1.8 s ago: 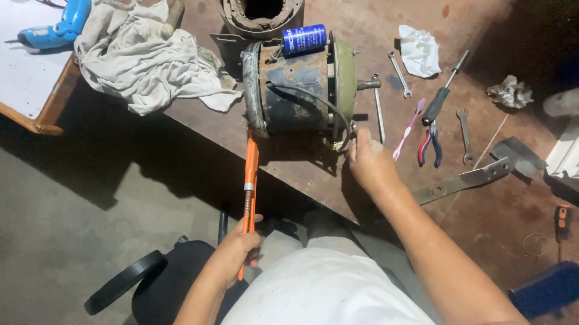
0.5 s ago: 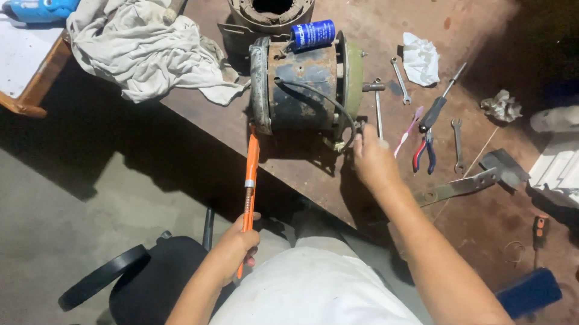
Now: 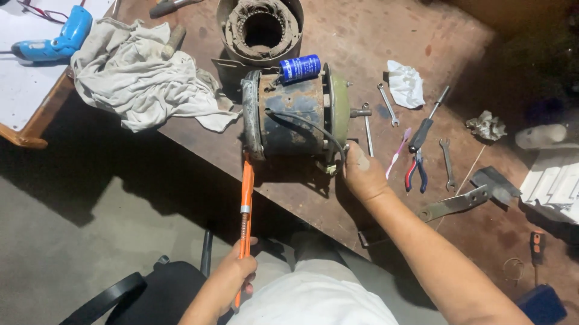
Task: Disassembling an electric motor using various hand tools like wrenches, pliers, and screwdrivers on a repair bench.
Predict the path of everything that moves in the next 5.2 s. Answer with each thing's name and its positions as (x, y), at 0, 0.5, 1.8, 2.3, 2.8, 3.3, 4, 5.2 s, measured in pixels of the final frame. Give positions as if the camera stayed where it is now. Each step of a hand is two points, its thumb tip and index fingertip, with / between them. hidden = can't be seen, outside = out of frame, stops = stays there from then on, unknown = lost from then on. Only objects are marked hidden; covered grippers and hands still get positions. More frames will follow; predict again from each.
small metal wrench: (346, 149) (348, 154) (348, 147) (374, 136) (342, 146) (347, 147) hidden (350, 144)
left hand: (253, 265)/(257, 241) (261, 260)/(258, 241) (261, 263)/(260, 242) (257, 265)/(259, 244) (259, 263)/(256, 247) (263, 260)/(262, 244) (260, 262)/(263, 252) (261, 263)/(260, 240)
right hand: (343, 159)/(346, 147) (354, 162)/(351, 165) (357, 158)/(349, 168) (369, 145)/(362, 157) (340, 155)/(344, 155) (348, 159)/(350, 156) (361, 157)/(362, 169) (351, 161)/(353, 162)

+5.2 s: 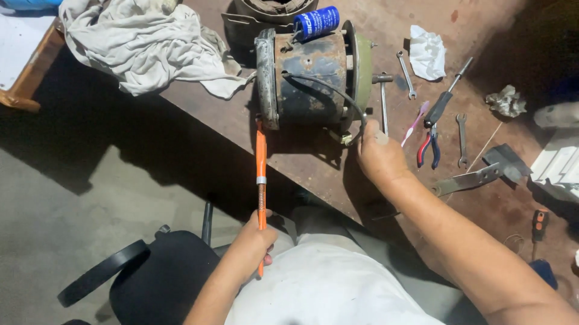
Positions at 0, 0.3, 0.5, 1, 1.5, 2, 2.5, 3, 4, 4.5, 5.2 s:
right hand: (365, 136)/(367, 138) (376, 143)/(376, 138) (383, 130)/(387, 140) (382, 128)/(385, 140) (357, 132)/(363, 124) (365, 134)/(367, 127) (381, 134)/(386, 137) (362, 127)/(362, 130) (365, 136)/(366, 130) (378, 129)/(380, 140) (357, 130)/(360, 128)

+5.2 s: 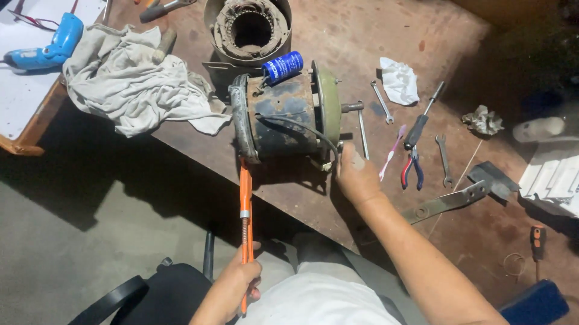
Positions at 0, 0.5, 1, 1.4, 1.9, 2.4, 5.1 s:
orange pipe wrench: (245, 222) (249, 222) (247, 222) (247, 223) (254, 220) (249, 220) outside
small metal wrench: (340, 148) (342, 148) (358, 140) (341, 149) (348, 146) (358, 149) (321, 218)
left hand: (259, 268)/(259, 248) (264, 264)/(259, 244) (261, 268)/(259, 248) (260, 269)/(260, 248) (267, 269)/(264, 247) (260, 277)/(258, 250) (186, 8)/(189, 7)
right hand: (340, 158)/(344, 156) (356, 163)/(349, 161) (358, 156)/(360, 156) (341, 159)/(345, 156) (353, 166)/(361, 173) (362, 165)/(363, 173) (313, 216)/(316, 218)

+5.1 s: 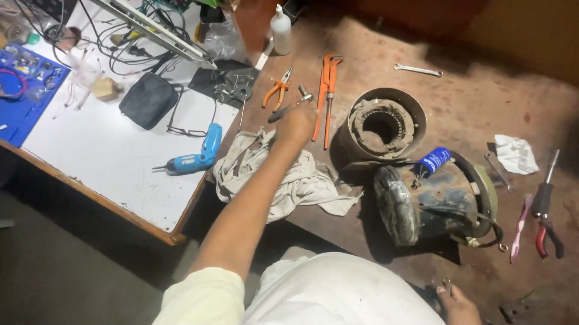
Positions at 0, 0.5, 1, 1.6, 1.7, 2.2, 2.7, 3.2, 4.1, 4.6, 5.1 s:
small metal wrench: (448, 287) (413, 295) (379, 302) hidden hidden hidden (346, 199) (530, 246) (466, 243) (494, 237) (510, 223)
electric motor with blue capacitor: (436, 200) (436, 200) (436, 200) (436, 200) (436, 200) (436, 200) (436, 200) (431, 197) (429, 213) (430, 215) (442, 209)
large white rag: (280, 179) (280, 179) (280, 179) (280, 188) (268, 185) (289, 161) (264, 171) (258, 164) stops
dirty olive-grey rag: hidden hidden hidden (324, 181) (321, 181) (327, 174) (309, 167) stops
short wooden handle: hidden (304, 118) (313, 88) (316, 98) stops
left hand: (316, 110)/(313, 107) (307, 127)/(298, 126) (320, 95)/(310, 94) (267, 149)/(290, 144) (250, 133)/(289, 126) (259, 128)/(283, 116) (277, 159)/(268, 141) (414, 195)/(378, 166) (419, 199)/(386, 168) (429, 198)/(388, 164) (311, 163)/(334, 151)

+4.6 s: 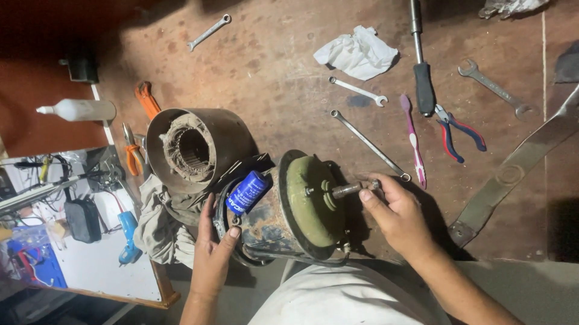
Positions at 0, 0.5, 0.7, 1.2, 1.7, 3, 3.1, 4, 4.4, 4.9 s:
small metal wrench: (372, 186) (381, 159) (386, 160) (398, 160) (290, 245) (333, 216) (329, 218) (327, 217) (316, 220) (411, 161)
electric motor with blue capacitor: (280, 215) (274, 205) stops
left hand: (234, 227)/(209, 195) (132, 255)/(163, 213) (130, 257)/(163, 212) (109, 276)/(143, 228) (111, 278)/(149, 229) (243, 228)/(251, 203) (244, 226)/(252, 200) (228, 232)/(243, 201) (222, 242)/(237, 222) (207, 249)/(216, 227)
right hand: (363, 193)/(361, 177) (376, 165)/(374, 160) (379, 160)/(383, 167) (382, 163)/(392, 155) (282, 242)/(285, 226) (321, 210)/(324, 195) (318, 212)/(319, 197) (315, 210)/(315, 197) (304, 215)/(306, 198) (390, 163)/(386, 152)

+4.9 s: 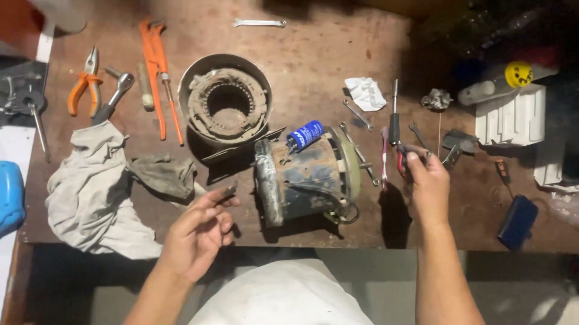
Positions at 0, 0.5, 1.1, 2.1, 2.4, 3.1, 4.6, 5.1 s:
crumpled white tissue: (365, 93) (370, 79) (422, 147) (457, 234) (478, 269) (564, 288) outside outside
left hand: (214, 213)/(226, 192) (333, 183)/(348, 163) (490, 162)/(477, 199) (396, 245)/(452, 219) outside/(556, 266) outside outside outside
right hand: (411, 155)/(405, 150) (372, 80)/(370, 84) (428, 148)/(422, 166) (478, 223)/(454, 231) (482, 270)/(474, 274) (572, 302)/(558, 283) outside outside

